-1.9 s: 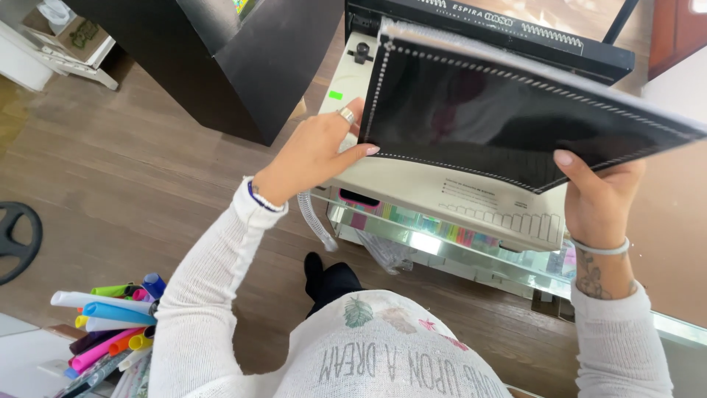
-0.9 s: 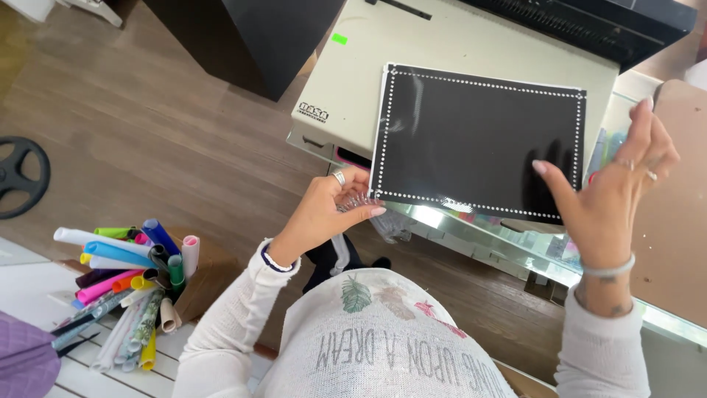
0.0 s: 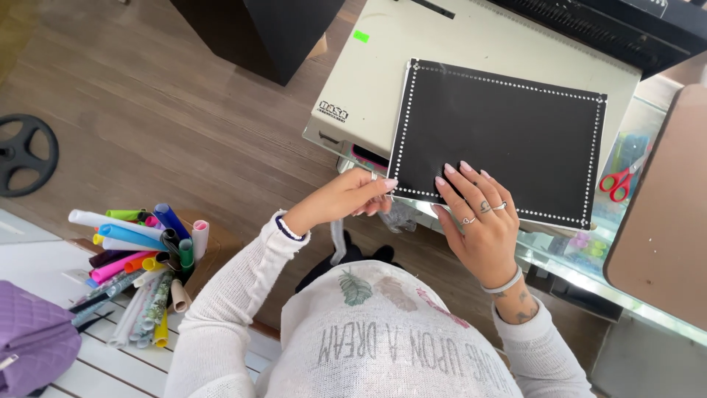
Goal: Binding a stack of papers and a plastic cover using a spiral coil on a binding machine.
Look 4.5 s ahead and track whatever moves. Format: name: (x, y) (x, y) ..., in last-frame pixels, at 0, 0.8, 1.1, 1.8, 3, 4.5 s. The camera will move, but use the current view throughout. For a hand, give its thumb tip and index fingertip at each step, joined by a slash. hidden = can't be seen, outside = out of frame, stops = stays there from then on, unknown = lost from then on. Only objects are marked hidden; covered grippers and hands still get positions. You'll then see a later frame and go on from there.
stack of punched papers with black and clear covers: (497, 142) (498, 144) (496, 145) (494, 148) (406, 107) (431, 125)
clear plastic spiral coil: (338, 232) (371, 194) (366, 190) (380, 206) (471, 260) (492, 237)
left hand: (393, 184)/(386, 207) (400, 208)/(390, 194) (399, 193)/(401, 199) (398, 187)/(388, 204) (399, 255)/(431, 214) (411, 198)/(404, 179)
right hand: (435, 201)/(435, 180) (433, 197)/(439, 180) (425, 198)/(436, 180) (446, 252)/(437, 238) (365, 223)/(399, 176) (477, 226)/(502, 209)

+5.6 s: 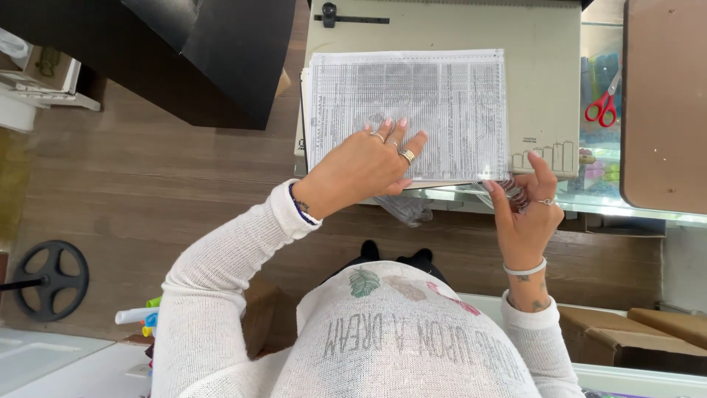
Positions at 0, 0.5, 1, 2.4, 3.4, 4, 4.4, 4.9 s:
stack of punched papers with black and clear covers: (405, 118) (408, 117) (415, 125) (423, 113) (428, 120) (438, 112) (440, 113) (429, 116)
clear plastic spiral coil: (510, 197) (506, 238) (510, 188) (514, 202) (486, 227) (493, 222) (502, 230) (508, 216)
left hand: (406, 182)/(420, 132) (366, 149)/(393, 131) (488, 82)/(467, 117) (484, 148)/(488, 144) (498, 163)/(502, 162) (498, 162)/(505, 160) (499, 167)/(504, 162) (502, 165)/(492, 180)
right hand: (490, 180)/(532, 158) (481, 184)/(519, 158) (476, 172)/(501, 166) (491, 191)/(515, 185) (514, 189)/(524, 182) (511, 184)/(517, 176) (520, 182)/(525, 171) (527, 173)/(536, 169)

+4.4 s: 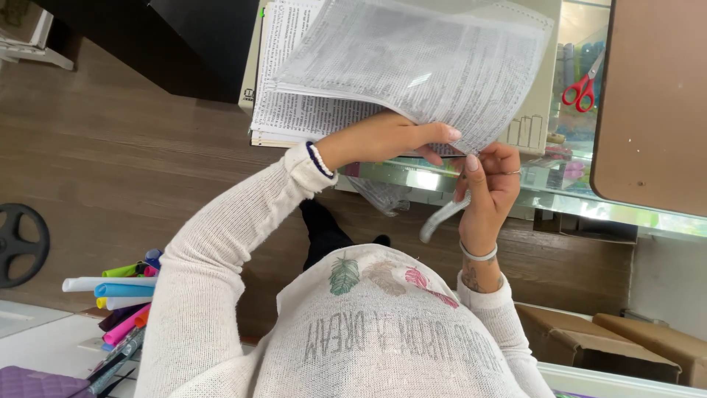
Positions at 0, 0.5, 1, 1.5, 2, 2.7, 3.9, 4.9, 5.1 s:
clear plastic spiral coil: (453, 208) (462, 195) (487, 179) (457, 184) (487, 175) (475, 172) (458, 186) (458, 198) (467, 199)
left hand: (450, 135)/(460, 134) (455, 134)/(447, 154) (450, 133)/(452, 139) (443, 155)/(431, 140) (416, 148)/(404, 120) (417, 139)/(400, 116) (434, 158)/(436, 132) (437, 147)/(470, 137) (449, 155)/(469, 135)
right hand: (474, 156)/(482, 146) (483, 148)/(494, 146) (461, 147)/(485, 136) (463, 146)/(480, 138) (464, 146)/(476, 139) (435, 146)/(464, 143) (461, 150)/(471, 144) (485, 150)/(488, 151) (483, 150)/(487, 148)

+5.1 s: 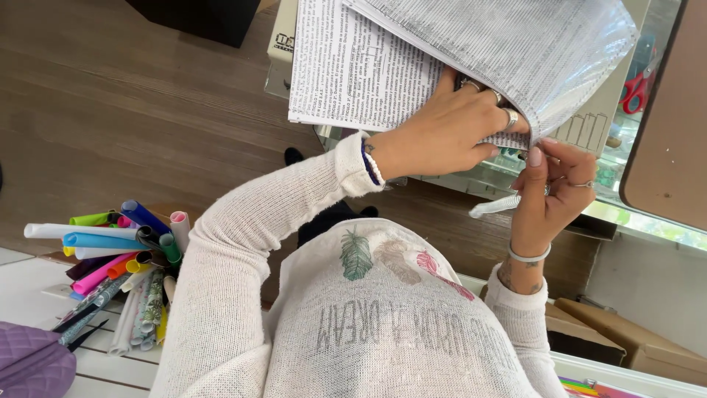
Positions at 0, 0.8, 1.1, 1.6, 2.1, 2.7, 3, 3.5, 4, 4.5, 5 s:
clear plastic spiral coil: (510, 201) (537, 186) (511, 197) (509, 204) (506, 198) (513, 199) (498, 196) (536, 186) (499, 197) (502, 191) (501, 197)
left hand: (497, 151)/(523, 132) (499, 148)/(485, 131) (479, 120)/(471, 139) (531, 111)/(508, 131) (481, 144)/(493, 125) (500, 146)/(472, 147) (499, 146)/(471, 145) (487, 134)/(463, 141) (488, 143)/(470, 144) (480, 144)/(468, 144) (487, 143)/(472, 141)

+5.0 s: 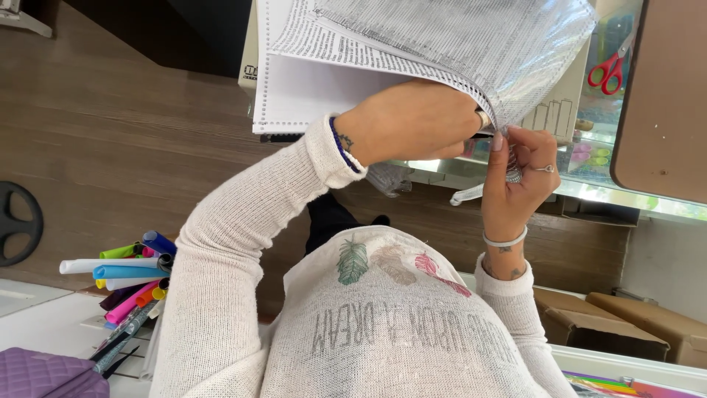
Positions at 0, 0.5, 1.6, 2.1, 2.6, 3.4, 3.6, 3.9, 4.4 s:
stack of punched papers with black and clear covers: (409, 55) (410, 52) (410, 59) (413, 54) (410, 49) (426, 60) stops
clear plastic spiral coil: (482, 190) (480, 187) (495, 192) (510, 167) (522, 166) (524, 168) (499, 192) (494, 188) (524, 206)
left hand: (462, 139)/(446, 138) (456, 129)/(448, 129) (499, 109)/(487, 115) (488, 83)/(496, 90) (508, 81)/(477, 118) (422, 120)/(416, 117) (434, 161)/(431, 124) (451, 147)/(445, 142) (462, 158)/(413, 151)
right hand: (506, 135)/(510, 132) (505, 134)/(510, 131) (508, 134)/(508, 138) (486, 128)/(511, 131) (500, 135)/(520, 130) (504, 136)/(514, 127) (505, 139)/(509, 129) (502, 141)/(526, 124) (529, 138)/(550, 124)

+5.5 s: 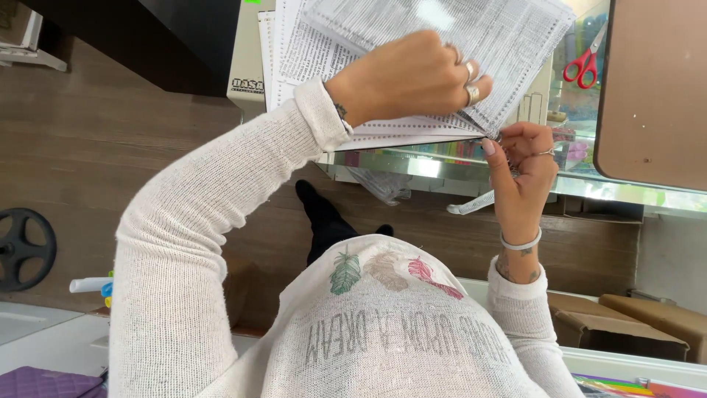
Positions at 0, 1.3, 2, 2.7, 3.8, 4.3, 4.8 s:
stack of punched papers with black and clear covers: (409, 66) (418, 73) (421, 76) (420, 76) (422, 31) (411, 62) (406, 59)
left hand: (454, 69)/(467, 79) (444, 51)/(467, 52) (445, 78)/(445, 101) (473, 68)/(477, 53) unknown
right hand: (488, 141)/(505, 137) (497, 140)/(524, 132) (500, 142)/(531, 136) (512, 138)/(535, 134) (532, 140)/(532, 152) (521, 140)/(530, 140) (520, 137)/(527, 136)

